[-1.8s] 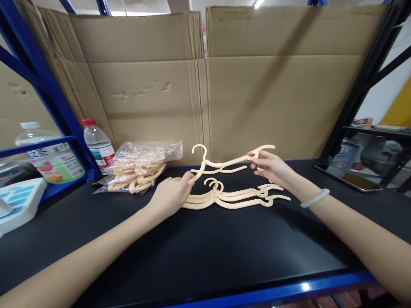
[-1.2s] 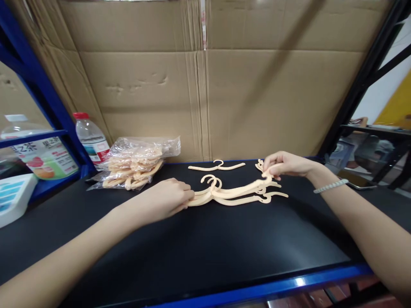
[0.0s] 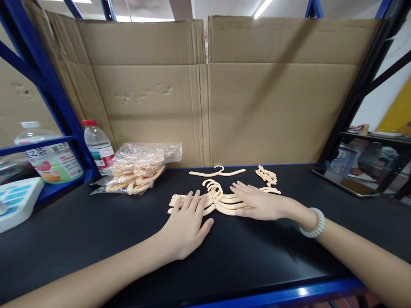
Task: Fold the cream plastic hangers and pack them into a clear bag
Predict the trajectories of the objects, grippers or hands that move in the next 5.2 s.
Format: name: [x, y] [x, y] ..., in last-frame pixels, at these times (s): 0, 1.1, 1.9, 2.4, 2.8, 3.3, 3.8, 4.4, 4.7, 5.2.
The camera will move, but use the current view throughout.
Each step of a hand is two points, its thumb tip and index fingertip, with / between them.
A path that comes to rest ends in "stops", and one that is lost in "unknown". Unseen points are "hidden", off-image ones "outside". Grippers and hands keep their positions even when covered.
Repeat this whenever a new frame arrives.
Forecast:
cream plastic hanger: [218, 173] [218, 173] [218, 173] [218, 173] [217, 172] [220, 163] [208, 164] [207, 172] [209, 174] [209, 175]
cream hanger end piece: hidden hidden hidden hidden hidden hidden hidden [266, 174] [265, 174] [255, 162]
left hand: [212, 220]/[206, 198] [211, 212]/[209, 190] [210, 223]/[222, 227] [211, 223]/[221, 227] [211, 224]/[221, 228] [194, 192]/[202, 192] [191, 183]/[195, 176] [192, 187]/[197, 186] stops
right hand: [233, 214]/[229, 190] [232, 203]/[229, 187] [237, 190]/[229, 180] [253, 173]/[251, 175] [243, 171]/[237, 169] [249, 168]/[247, 169] [240, 179]/[246, 179] [262, 171]/[265, 174] [262, 175]/[267, 180] [253, 166]/[256, 170]

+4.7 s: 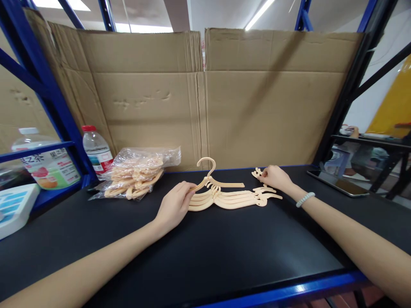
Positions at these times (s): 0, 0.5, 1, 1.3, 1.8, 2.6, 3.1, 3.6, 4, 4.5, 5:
cream plastic hanger: [208, 178] [208, 179] [208, 180] [209, 181] [211, 182] [209, 178] [213, 202] [215, 206] [215, 209] [217, 199] [218, 198]
cream hanger end piece: [263, 176] [252, 165] [252, 169] [248, 174] [248, 174] [255, 175] [266, 201] [270, 203] [272, 202] [271, 193] [267, 194]
left hand: [193, 191]/[196, 191] [193, 192]/[197, 192] [193, 192]/[197, 192] [193, 192]/[197, 192] [193, 193]/[198, 193] [193, 193]/[195, 192] [190, 212]/[190, 216] [197, 215]/[198, 210] [219, 231]/[211, 202] [217, 213]/[211, 193] unknown
right hand: [259, 178]/[264, 182] [250, 169]/[254, 173] [245, 179]/[248, 180] [243, 182]/[247, 183] [241, 184]/[248, 184] [253, 166]/[253, 167] [273, 200]/[267, 196] [273, 196]/[269, 196] [228, 219]/[227, 194] [229, 201]/[229, 185] [265, 177]/[264, 179]

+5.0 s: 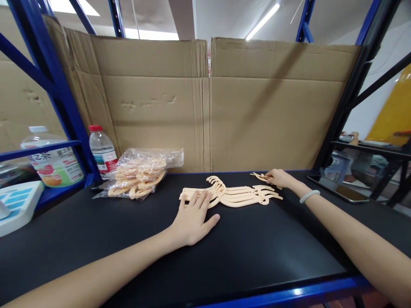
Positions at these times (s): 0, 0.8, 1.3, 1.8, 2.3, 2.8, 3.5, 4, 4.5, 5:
cream plastic hanger: [220, 200] [220, 200] [220, 200] [222, 194] [222, 193] [222, 193] [222, 193] [221, 194] [221, 195] [236, 174]
cream hanger end piece: hidden hidden hidden hidden hidden [253, 174] [252, 168] [216, 202] [186, 185] [187, 183]
right hand: [266, 180]/[265, 182] [262, 179]/[253, 178] [244, 203]/[239, 187] [243, 197]/[237, 185] [253, 179]/[245, 176] [257, 178]/[251, 178] [256, 174]/[250, 170] [234, 192]/[220, 194] [237, 200]/[239, 200] [244, 187]/[241, 184]

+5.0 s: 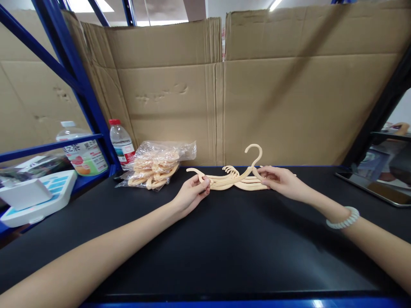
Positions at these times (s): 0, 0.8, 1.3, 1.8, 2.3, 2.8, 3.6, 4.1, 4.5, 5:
cream plastic hanger: [252, 168] [260, 173] [257, 177] [250, 174] [252, 165] [242, 197] stops
cream hanger end piece: [200, 175] [201, 175] [202, 175] [195, 177] [194, 182] [188, 202] stops
left hand: [213, 181]/[207, 182] [213, 186]/[209, 184] [214, 187]/[208, 186] [211, 186]/[203, 183] [215, 190]/[216, 191] [247, 251]/[254, 221] [245, 249]/[247, 221] [245, 247]/[250, 221] [245, 249]/[257, 234] [246, 250]/[257, 235]
right hand: [260, 181]/[256, 178] [262, 184]/[267, 186] [261, 183]/[259, 185] [256, 187]/[257, 188] [259, 179]/[250, 171] [258, 205]/[252, 206] [247, 206]/[243, 183] [266, 176]/[258, 173] [296, 171]/[291, 171] [289, 171]/[285, 172]

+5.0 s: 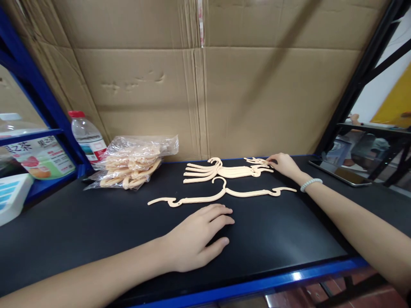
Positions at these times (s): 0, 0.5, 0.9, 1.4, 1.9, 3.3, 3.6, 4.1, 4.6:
cream plastic hanger: [217, 174] [217, 174] [217, 174] [217, 174] [218, 173] [225, 168] [225, 170] [213, 168] [223, 153]
cream hanger end piece: [263, 162] [257, 153] [207, 194] [202, 189] [188, 178] [161, 178] [161, 178] [152, 179] [160, 174]
left hand: [226, 241]/[237, 226] [224, 234]/[234, 220] [219, 203]/[218, 187] [213, 192]/[212, 202] [203, 180]/[197, 188] [177, 189]/[174, 189] [177, 188]/[170, 189] [171, 190]/[161, 187] [172, 179]/[177, 184]
right hand: [269, 162]/[265, 163] [263, 153]/[261, 153] [220, 188]/[220, 185] [225, 185]/[224, 185] [239, 178]/[237, 177] [242, 172]/[239, 173] [241, 174]/[237, 174] [237, 178]/[232, 179] [242, 172]/[237, 173]

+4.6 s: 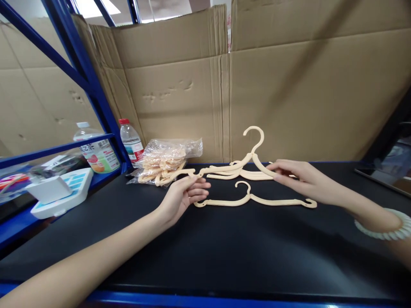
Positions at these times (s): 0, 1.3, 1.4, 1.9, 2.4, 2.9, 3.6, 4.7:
cream plastic hanger: [252, 155] [252, 196] stops
cream hanger end piece: [189, 173] [195, 203] stops
cream hanger end piece: hidden hidden hidden hidden hidden [297, 167] [293, 164] [211, 194]
left hand: [200, 178]/[205, 184] [226, 230]/[230, 226] [226, 228]/[230, 224] [224, 224]/[228, 220] [226, 230]/[238, 232] [226, 228]/[238, 232] [227, 228]/[238, 233] [230, 200]/[223, 206]
right hand: [273, 176]/[266, 176] [284, 205]/[277, 203] [284, 205]/[273, 198] [279, 200]/[277, 200] [297, 163]/[291, 165] [308, 169]/[307, 170] [308, 166]/[305, 169] [270, 176]/[267, 176]

